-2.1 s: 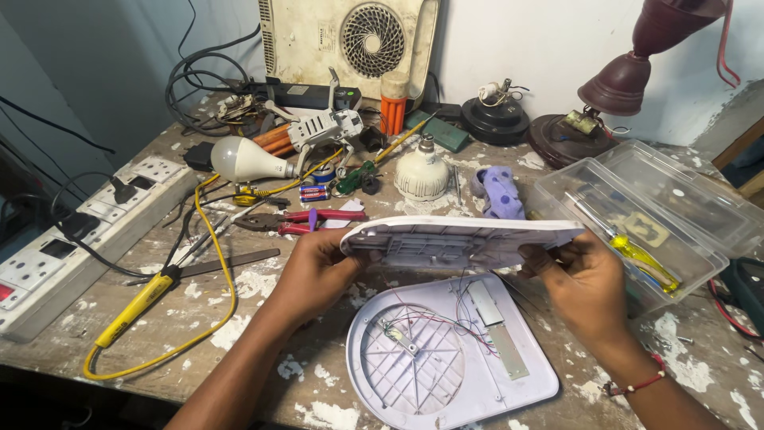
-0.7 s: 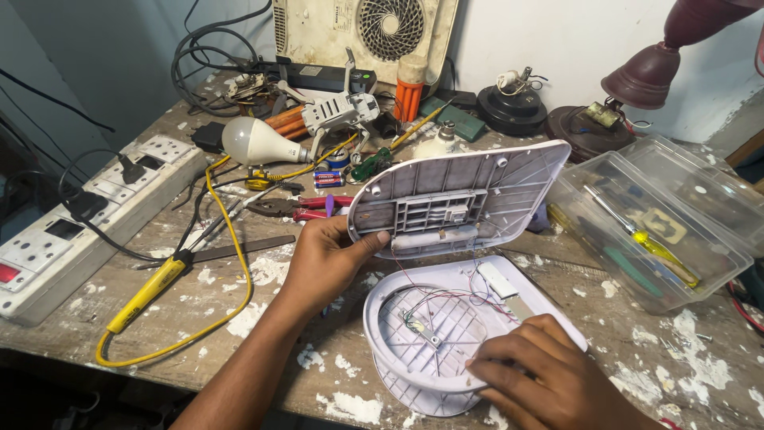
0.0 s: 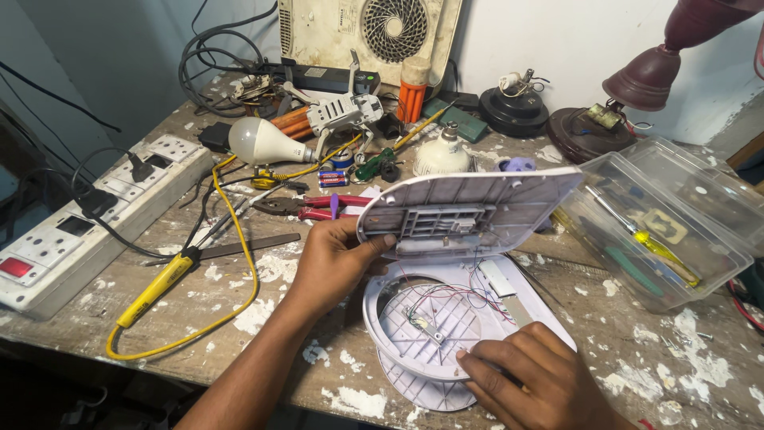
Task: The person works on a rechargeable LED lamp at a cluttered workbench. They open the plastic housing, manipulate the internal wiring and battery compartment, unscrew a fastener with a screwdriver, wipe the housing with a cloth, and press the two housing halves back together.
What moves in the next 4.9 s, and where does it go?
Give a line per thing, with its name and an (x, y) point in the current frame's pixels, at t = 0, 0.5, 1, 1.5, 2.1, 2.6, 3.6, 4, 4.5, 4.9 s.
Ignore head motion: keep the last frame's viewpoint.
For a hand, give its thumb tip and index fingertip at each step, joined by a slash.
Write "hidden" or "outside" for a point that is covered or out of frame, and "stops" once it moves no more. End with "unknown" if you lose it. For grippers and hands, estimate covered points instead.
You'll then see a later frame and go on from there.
white plastic back cover with battery compartment: (466, 214) (467, 219) (469, 223) (470, 225) (476, 230) (477, 233) (481, 234) (484, 236) stops
round ribbed plastic plate with metal sensor bar: (437, 340) (437, 340) (437, 340) (437, 340) (444, 313) stops
left hand: (391, 241)/(398, 231) (393, 241)/(398, 232) (395, 239)/(401, 229) (399, 240)/(404, 231) (398, 241)/(405, 234) (394, 243)/(405, 236) (397, 241)/(410, 233) (399, 242)/(411, 235) (403, 241)/(415, 234) (406, 244)/(419, 235)
right hand: (468, 386)/(465, 358) (466, 385)/(457, 357) (460, 374)/(462, 345) (435, 325)/(439, 308) (440, 322)/(446, 309) (441, 322)/(447, 310) (442, 312)/(461, 303) (438, 309)/(455, 305) (464, 311)/(441, 307) (468, 309)/(441, 298)

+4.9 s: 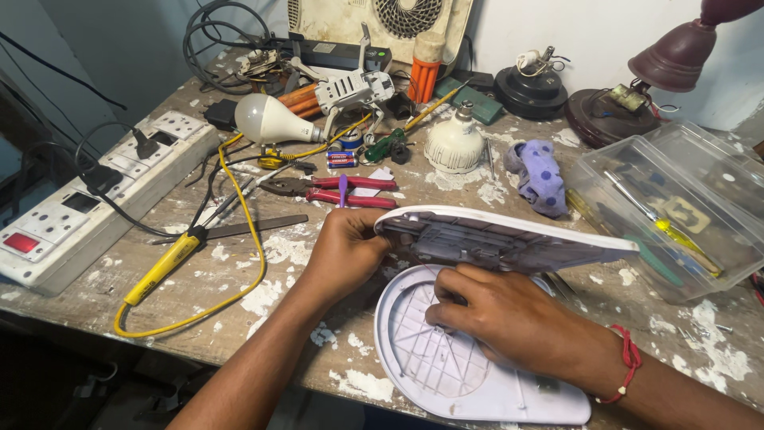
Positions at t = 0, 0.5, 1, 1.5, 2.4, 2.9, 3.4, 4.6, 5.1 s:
white plastic back cover with battery compartment: (501, 239) (502, 238) (495, 231) (496, 228) (502, 229) (502, 229) (501, 230) (492, 223) (483, 218)
white plastic front housing with round opening and display: (481, 350) (481, 340) (471, 338) (482, 323) (469, 320) (468, 337) (466, 338) (468, 323) (467, 301)
round ribbed plastic plate with metal sensor bar: (443, 336) (436, 320) (436, 320) (436, 320) (434, 313) (429, 310) (426, 305) (420, 295) (420, 295)
left hand: (394, 241)/(412, 230) (398, 238)/(413, 229) (394, 238)/(410, 228) (397, 237)/(412, 230) (398, 240)/(418, 229) (396, 240)/(419, 224) (394, 239)/(416, 223) (395, 232)/(414, 216) (388, 228)/(406, 212)
right hand: (472, 333)/(436, 316) (537, 286)/(538, 280) (543, 320)/(557, 330) (550, 292)/(551, 295) (467, 320)/(436, 300) (461, 314)/(430, 297) (445, 307)/(439, 293) (544, 295)/(550, 308) (534, 256)/(551, 264)

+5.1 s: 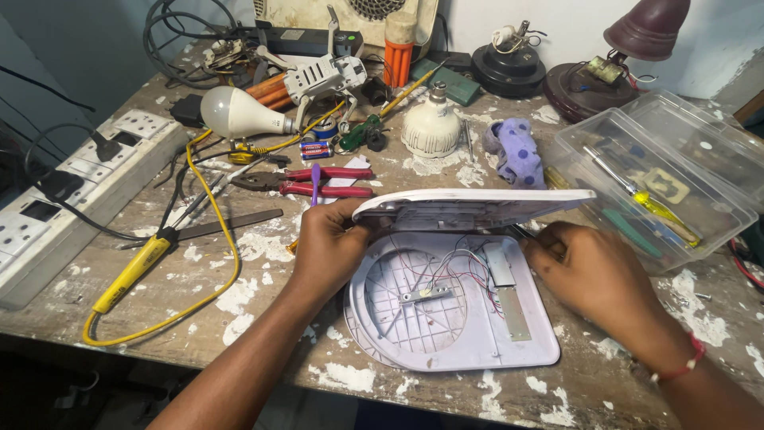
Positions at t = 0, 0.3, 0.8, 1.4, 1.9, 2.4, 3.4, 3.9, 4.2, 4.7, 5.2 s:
white plastic back cover with battery compartment: (472, 210) (473, 213) (476, 212) (479, 220) (477, 218) (475, 224) (464, 247) (457, 268) (456, 272) (447, 288) (449, 299)
left hand: (366, 229)/(385, 210) (363, 234)/(385, 215) (369, 233)/(391, 216) (366, 236)/(389, 215) (365, 234)/(389, 213) (367, 231)/(387, 210) (368, 238)/(371, 209) (353, 247)/(357, 227) (353, 245)/(356, 231) (359, 255)/(357, 238) (364, 262)/(357, 248)
right hand: (531, 248)/(549, 256) (440, 307)/(444, 290) (414, 311)/(418, 293) (422, 317)/(422, 299) (423, 403)/(419, 360) (412, 384)/(421, 346) (556, 256)/(555, 233) (554, 286)/(556, 271) (547, 282)/(555, 281) (547, 322)/(538, 300) (557, 335)/(546, 308)

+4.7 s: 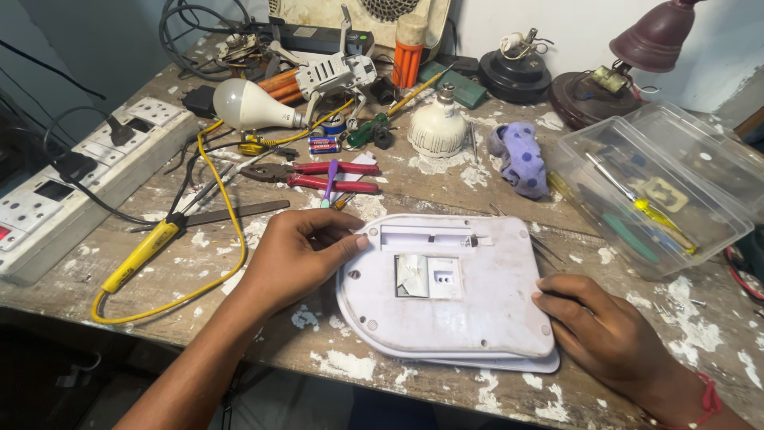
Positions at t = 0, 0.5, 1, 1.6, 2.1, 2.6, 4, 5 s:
white plastic back cover with battery compartment: (448, 284) (449, 295) (459, 301) (457, 297) (466, 276) (492, 247) (466, 289) (460, 321)
left hand: (362, 246)/(359, 230) (366, 253)/(359, 240) (383, 251)/(374, 237) (379, 250)/(374, 234) (373, 206)/(375, 224) (386, 185)/(379, 226) (385, 247)/(381, 235) (392, 281)/(378, 259)
right hand: (547, 323)/(540, 300) (557, 337)/(547, 309) (565, 360)/(558, 329) (551, 340)/(543, 314) (556, 273)/(545, 263) (570, 252)/(556, 241) (535, 288)/(534, 264) (536, 334)/(546, 300)

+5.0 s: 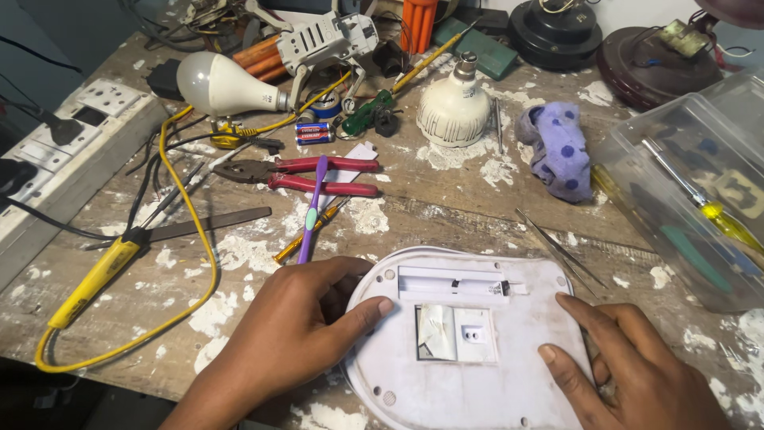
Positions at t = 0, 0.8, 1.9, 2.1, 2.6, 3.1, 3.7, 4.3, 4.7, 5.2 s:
white plastic back cover with battery compartment: (468, 343) (472, 348) (470, 280) (466, 275) (474, 276) (474, 263) (492, 236) (510, 184) (519, 190) (511, 192)
white plastic front housing with round opening and display: (463, 343) (471, 342) (466, 318) (459, 314) (467, 302) (461, 304) (481, 287) (514, 229) (534, 217) (519, 215)
left hand: (385, 307)/(372, 272) (384, 318)/(379, 271) (383, 212)/(401, 208) (366, 198)/(394, 199) (369, 199)/(395, 190) (313, 231)/(370, 135) (378, 184)/(385, 139) (366, 115)/(406, 142) (381, 136)/(421, 141) (385, 147)/(414, 154)
right hand: (557, 354)/(572, 311) (559, 358)/(587, 312) (556, 285)/(572, 241) (569, 271)/(582, 230) (600, 232)/(593, 236) (575, 236)/(556, 239) (594, 241)/(557, 230) (652, 258)/(586, 243) (702, 201)/(601, 218) (664, 178)/(596, 215)

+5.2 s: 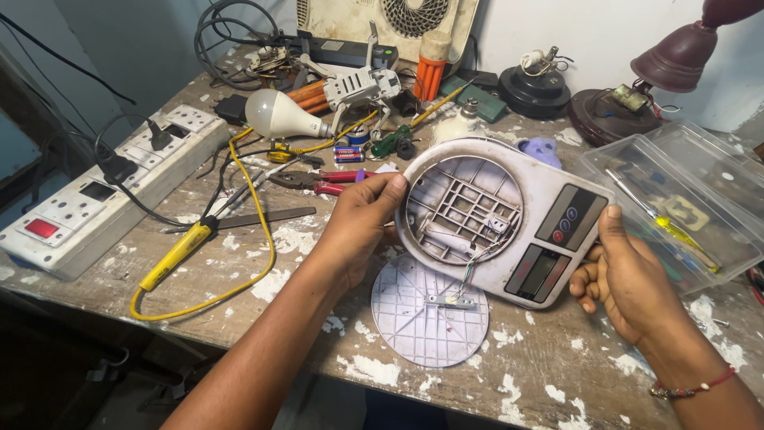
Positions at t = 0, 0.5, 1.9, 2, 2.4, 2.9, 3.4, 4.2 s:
white plastic back cover with battery compartment: (499, 219) (503, 220) (506, 226) (506, 226) (509, 230) (503, 231) (500, 235) (495, 232)
white plastic front housing with round opening and display: (506, 223) (511, 225) (515, 233) (514, 233) (516, 238) (511, 238) (510, 240) (504, 238)
left hand: (400, 178)/(421, 186) (400, 189)/(417, 188) (402, 216)/(405, 176) (403, 217)/(405, 174) (414, 221)/(413, 168) (417, 221)/(414, 173) (421, 219)/(416, 175) (405, 206)/(410, 186)
right hand: (616, 210)/(568, 242) (612, 218)/(573, 241) (613, 238)/(590, 266) (611, 242)/(588, 263) (598, 250)/(593, 255) (519, 230)/(525, 193) (500, 211)/(506, 181) (536, 213)/(552, 181)

